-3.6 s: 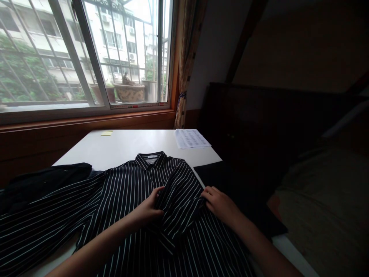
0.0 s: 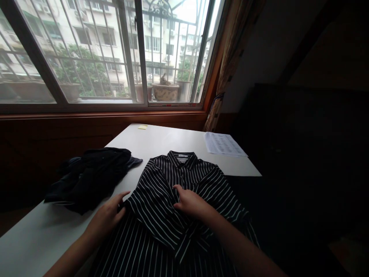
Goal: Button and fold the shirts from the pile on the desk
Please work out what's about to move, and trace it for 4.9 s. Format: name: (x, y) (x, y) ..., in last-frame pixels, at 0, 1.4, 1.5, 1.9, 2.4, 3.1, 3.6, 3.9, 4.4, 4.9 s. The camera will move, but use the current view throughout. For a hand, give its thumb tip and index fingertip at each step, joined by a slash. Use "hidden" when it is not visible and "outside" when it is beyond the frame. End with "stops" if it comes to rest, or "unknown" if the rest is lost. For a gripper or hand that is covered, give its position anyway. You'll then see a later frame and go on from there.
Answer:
black shirt with white stripes: (174, 222) (179, 220) (178, 219) (178, 217) (178, 216) (178, 216) (179, 215) (177, 213) (178, 209) (180, 210)
left hand: (125, 206)/(130, 193) (166, 165)/(166, 158) (165, 165)/(165, 156) (163, 162)/(162, 155) (163, 160)/(162, 153) (181, 175)/(183, 165) (168, 162)/(168, 161) (166, 162)/(167, 156) (167, 159)/(167, 152) (167, 159)/(167, 152)
right hand: (176, 207)/(173, 188) (192, 168)/(194, 162) (191, 168)/(194, 162) (191, 166)/(195, 160) (190, 165)/(195, 159) (204, 168)/(208, 162) (195, 166)/(197, 160) (193, 165)/(196, 158) (192, 162)/(195, 155) (198, 162)/(198, 157)

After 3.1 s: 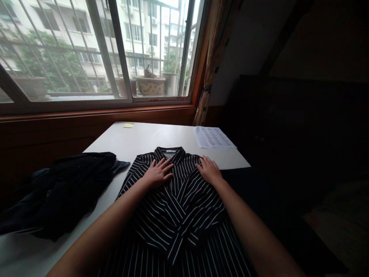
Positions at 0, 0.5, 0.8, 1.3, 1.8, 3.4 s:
black shirt with white stripes: (173, 219) (173, 218) (172, 215) (172, 211) stops
left hand: (173, 175)/(174, 164) (159, 162)/(158, 161) (157, 163)/(156, 155) (158, 159)/(157, 152) (157, 159)/(157, 151) (151, 154)/(150, 147)
right hand: (196, 164)/(200, 158) (187, 164)/(189, 157) (185, 162)/(187, 155) (184, 159)/(187, 152) (190, 160)/(189, 154) outside/(259, 274)

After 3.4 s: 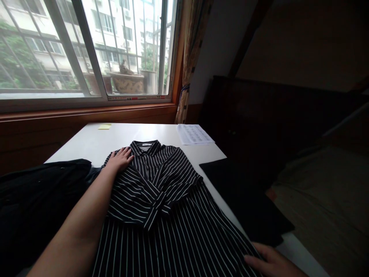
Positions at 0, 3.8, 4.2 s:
black shirt with white stripes: (161, 212) (182, 234) (189, 226)
left hand: (133, 156)/(131, 149) (129, 183)/(131, 181) (147, 162)/(149, 158)
right hand: (247, 250)/(237, 250) (257, 172)/(255, 172) (261, 172)/(261, 168)

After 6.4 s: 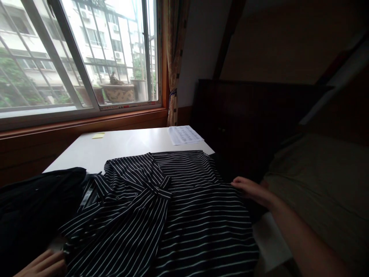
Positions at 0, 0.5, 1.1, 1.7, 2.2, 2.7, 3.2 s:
right hand: (230, 184)/(232, 187) (216, 169)/(217, 171) (210, 162)/(211, 164) unknown

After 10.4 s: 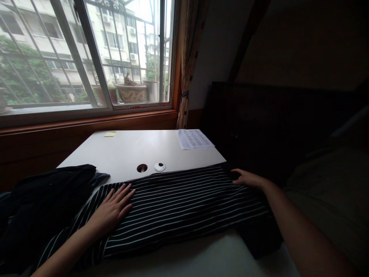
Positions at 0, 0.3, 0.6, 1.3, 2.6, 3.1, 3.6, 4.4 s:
left hand: (131, 206)/(135, 191) (147, 208)/(150, 191) (152, 203)/(152, 188) (151, 213)/(153, 195) (95, 248)/(99, 224) (90, 249)/(98, 227) (95, 250)/(101, 230) (144, 201)/(151, 184)

